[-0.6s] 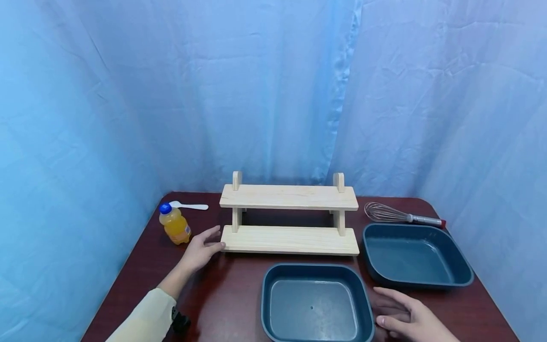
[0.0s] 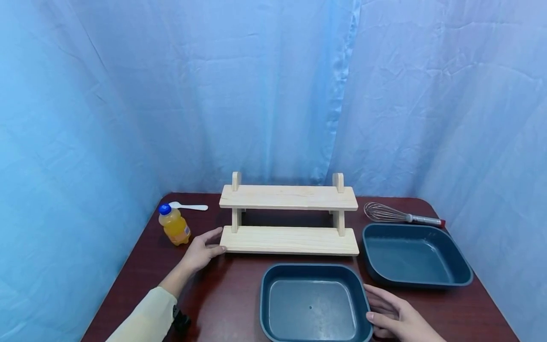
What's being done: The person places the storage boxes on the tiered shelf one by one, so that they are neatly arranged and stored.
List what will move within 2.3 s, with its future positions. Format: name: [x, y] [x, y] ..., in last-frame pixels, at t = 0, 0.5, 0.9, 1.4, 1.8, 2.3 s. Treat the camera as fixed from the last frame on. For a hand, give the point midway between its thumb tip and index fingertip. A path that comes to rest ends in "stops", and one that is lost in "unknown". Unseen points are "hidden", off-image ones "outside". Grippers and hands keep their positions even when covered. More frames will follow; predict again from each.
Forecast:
dark teal plastic storage box: [315, 305] [316, 305] [316, 305] [315, 306] [316, 301] [314, 251]
right hand: [370, 295] [367, 296] [366, 296] [366, 296] [367, 285] [370, 236]

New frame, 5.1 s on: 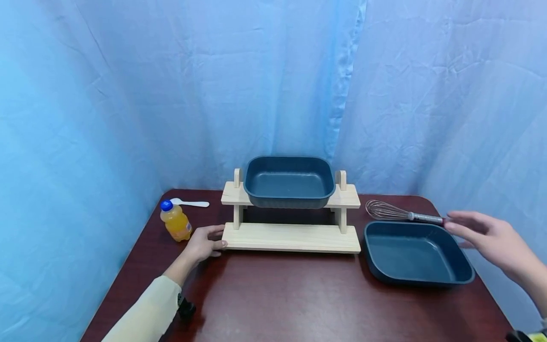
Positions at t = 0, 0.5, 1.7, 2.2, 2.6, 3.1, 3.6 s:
dark teal plastic storage box: [418, 254] [418, 254] hidden hidden hidden [363, 246] hidden

